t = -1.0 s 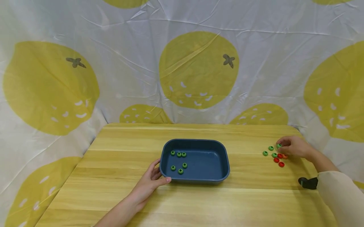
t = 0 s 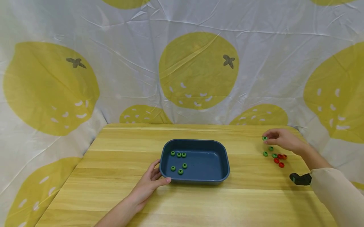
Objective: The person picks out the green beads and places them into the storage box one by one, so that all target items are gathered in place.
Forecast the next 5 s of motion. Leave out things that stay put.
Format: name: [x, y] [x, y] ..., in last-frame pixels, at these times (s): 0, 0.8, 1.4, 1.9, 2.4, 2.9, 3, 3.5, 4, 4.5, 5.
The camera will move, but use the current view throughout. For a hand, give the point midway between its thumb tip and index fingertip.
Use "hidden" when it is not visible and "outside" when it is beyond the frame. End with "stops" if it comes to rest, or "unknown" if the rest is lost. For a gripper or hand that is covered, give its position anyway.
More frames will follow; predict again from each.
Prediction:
green bead: [265, 138] [243, 141] [227, 138] [214, 136] [203, 134] [190, 135] [188, 136] [182, 137] [178, 161] stops
right hand: [260, 141] [240, 143] [223, 140] [210, 140] [198, 138] [185, 140] [182, 141] [175, 143] [178, 144] [188, 143] [202, 141]

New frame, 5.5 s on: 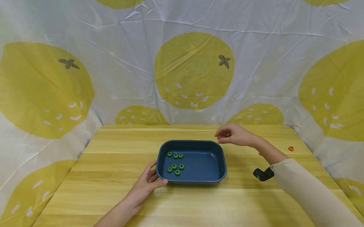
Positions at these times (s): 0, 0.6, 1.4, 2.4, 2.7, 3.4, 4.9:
green bead: [267, 147] [267, 147] [267, 147] [265, 142] [261, 141] [246, 139] [212, 134]
right hand: [213, 140] [236, 136] [260, 142] [260, 143] [256, 141] [242, 140] [208, 136]

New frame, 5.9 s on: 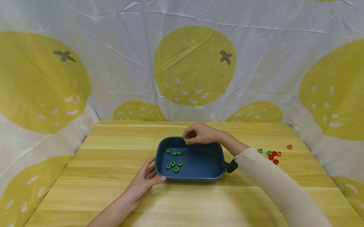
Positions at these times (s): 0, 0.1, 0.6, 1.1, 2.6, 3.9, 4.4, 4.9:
green bead: [187, 139] [185, 140] [206, 160] stops
right hand: [181, 142] [179, 142] [184, 140] [197, 141] [236, 139] [256, 152] [256, 149] [251, 146]

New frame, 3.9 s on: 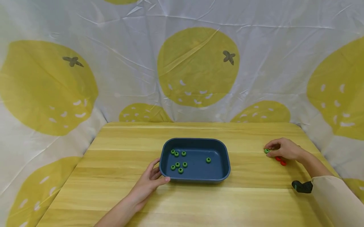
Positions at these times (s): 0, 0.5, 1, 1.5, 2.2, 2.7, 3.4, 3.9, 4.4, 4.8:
green bead: [267, 151] [267, 148] [262, 145] [252, 140] [238, 138] [222, 136] [199, 136] [178, 159] stops
right hand: [262, 152] [262, 149] [257, 146] [248, 142] [234, 140] [218, 138] [195, 138] [187, 141] [194, 139] [200, 140]

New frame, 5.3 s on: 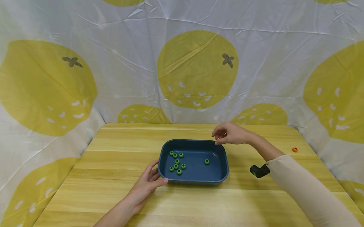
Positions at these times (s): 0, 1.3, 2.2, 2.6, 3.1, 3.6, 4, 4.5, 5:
green bead: [274, 155] [274, 155] [274, 155] [273, 154] [273, 153] [260, 146] [253, 144] [242, 145] [230, 143]
right hand: [211, 141] [247, 143] [270, 154] [270, 156] [267, 154] [255, 149] [249, 147] [239, 147] [226, 145]

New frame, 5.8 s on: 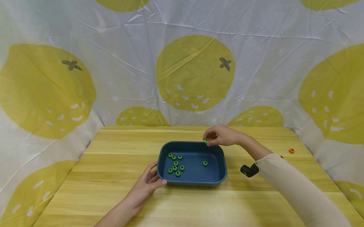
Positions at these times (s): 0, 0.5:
green bead: [206, 141] [194, 141]
right hand: [202, 144] [189, 144]

